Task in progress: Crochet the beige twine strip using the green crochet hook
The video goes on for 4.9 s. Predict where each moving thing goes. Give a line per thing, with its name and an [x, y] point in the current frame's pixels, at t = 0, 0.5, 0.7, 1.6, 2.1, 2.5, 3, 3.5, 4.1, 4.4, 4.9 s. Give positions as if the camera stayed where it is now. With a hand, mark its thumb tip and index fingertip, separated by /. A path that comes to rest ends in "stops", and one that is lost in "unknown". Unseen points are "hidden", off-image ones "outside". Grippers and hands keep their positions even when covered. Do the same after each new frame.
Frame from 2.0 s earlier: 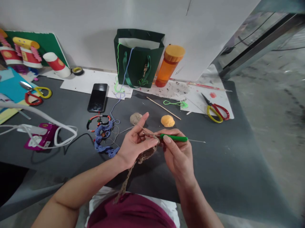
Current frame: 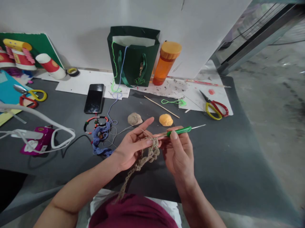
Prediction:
green crochet hook: [180, 131] [172, 156] [177, 146] [180, 140] [184, 141] [180, 131] [171, 150] [186, 132] [172, 157] [188, 134] [169, 156]
beige crocheted twine strip: [149, 155] [147, 158] [149, 155] [147, 155] [147, 154] [146, 156] [143, 160] [147, 152] [146, 156] [148, 151] [149, 154]
right hand: [172, 132]/[167, 133] [157, 141]/[156, 140] [161, 140]/[161, 139] [164, 138]/[162, 136] [169, 138]/[166, 136] [172, 131]/[166, 133] [157, 140]/[157, 138] [176, 133]/[171, 134] [157, 145]/[154, 141] [176, 133]/[173, 133] [155, 143]/[153, 142]

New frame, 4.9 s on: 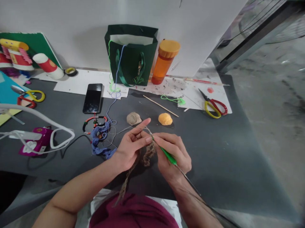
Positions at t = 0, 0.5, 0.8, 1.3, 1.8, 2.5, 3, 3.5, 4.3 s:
green crochet hook: [168, 155] [188, 133] [178, 135] [168, 150] [184, 139] [178, 131] [187, 144] [167, 155] [182, 131]
right hand: [155, 142]/[152, 141] [176, 133]/[174, 133] [168, 134]/[165, 133] [154, 140]/[152, 138] [171, 137]/[167, 136] [170, 131]/[165, 132] [169, 142]/[167, 139] [156, 144]/[150, 139] [173, 132]/[167, 133]

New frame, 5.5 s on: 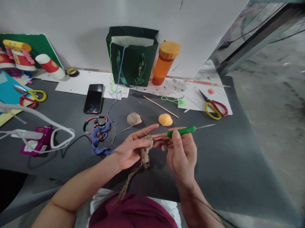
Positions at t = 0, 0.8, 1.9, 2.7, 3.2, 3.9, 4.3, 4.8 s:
green crochet hook: [182, 131] [165, 134] [173, 129] [161, 147] [185, 140] [177, 141] [170, 150] [180, 142]
beige crocheted twine strip: [145, 154] [147, 156] [154, 145] [136, 153] [151, 141] [155, 145] [147, 153] [152, 147]
left hand: [154, 142]/[158, 127] [156, 143]/[148, 119] [155, 143]/[157, 124] [153, 138]/[151, 119] [151, 136]/[154, 121] [156, 141]/[153, 122] [154, 141]/[157, 127] [154, 143]/[159, 126]
right hand: [173, 132]/[168, 132] [157, 134]/[154, 134] [166, 129]/[162, 132] [155, 141]/[146, 138] [170, 137]/[168, 134] [162, 138]/[160, 136] [157, 142]/[156, 140] [164, 139]/[163, 137]

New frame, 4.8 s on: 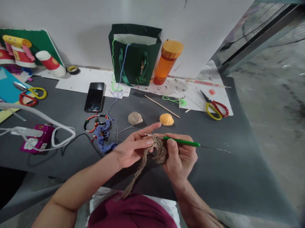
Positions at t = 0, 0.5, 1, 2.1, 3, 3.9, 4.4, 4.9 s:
green crochet hook: [182, 141] [188, 133] [177, 134] [183, 131] [187, 140] [180, 136] [172, 150] [190, 139]
beige crocheted twine strip: [153, 146] [153, 148] [157, 143] [150, 144] [149, 143] [151, 146] [147, 150] [150, 145]
left hand: [156, 142]/[160, 125] [153, 141]/[160, 126] [157, 141]/[148, 114] [153, 136]/[153, 118] [153, 136]/[151, 118] [156, 139]/[153, 118] [156, 139]/[149, 115] [155, 139]/[151, 116]
right hand: [166, 139]/[165, 137] [179, 133]/[174, 133] [166, 132]/[162, 134] [172, 131]/[171, 134] [169, 138]/[170, 135] [165, 134]/[165, 134] [158, 140]/[158, 138] [175, 137]/[172, 135]

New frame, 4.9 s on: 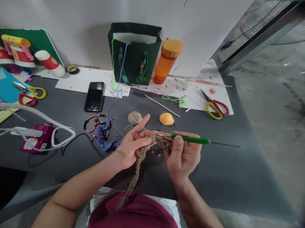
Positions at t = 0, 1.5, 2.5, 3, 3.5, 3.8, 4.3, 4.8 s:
green crochet hook: [190, 139] [177, 141] [174, 132] [176, 137] [179, 134] [184, 130] [180, 150] [168, 153]
beige crocheted twine strip: [151, 145] [150, 145] [155, 144] [151, 145] [151, 141] [152, 140] [155, 144] [143, 151]
left hand: [155, 138]/[151, 116] [155, 138]/[148, 116] [158, 145]/[151, 116] [156, 136]/[147, 114] [155, 137]/[151, 116] [154, 136]/[152, 118] [152, 135]/[144, 113] [154, 134]/[151, 118]
right hand: [176, 137]/[172, 135] [162, 138]/[161, 135] [166, 130]/[163, 131] [160, 135]/[159, 132] [167, 132]/[165, 133] [175, 130]/[171, 131] [162, 144]/[158, 141] [156, 142]/[152, 138]

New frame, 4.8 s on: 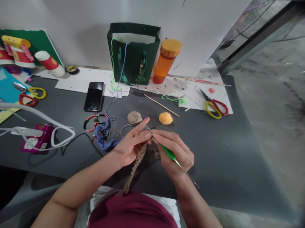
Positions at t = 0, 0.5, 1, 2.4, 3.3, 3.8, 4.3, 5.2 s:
green crochet hook: [167, 152] [181, 128] [168, 148] [167, 150] [177, 131] [171, 142] [182, 129] [182, 141]
beige crocheted twine strip: [142, 150] [152, 142] [138, 155] [142, 153] [153, 145] [147, 152] [152, 143] [148, 143]
left hand: [153, 133]/[150, 118] [155, 137]/[155, 120] [155, 136]/[150, 117] [154, 136]/[149, 116] [156, 138]/[152, 120] [157, 141]/[150, 117] [155, 136]/[155, 122] [153, 134]/[151, 119]
right hand: [155, 141]/[151, 138] [172, 129]/[167, 130] [155, 138]/[153, 137] [154, 139]/[152, 138] [166, 131]/[163, 131] [158, 137]/[156, 134] [175, 129]/[169, 130] [166, 138]/[164, 133]

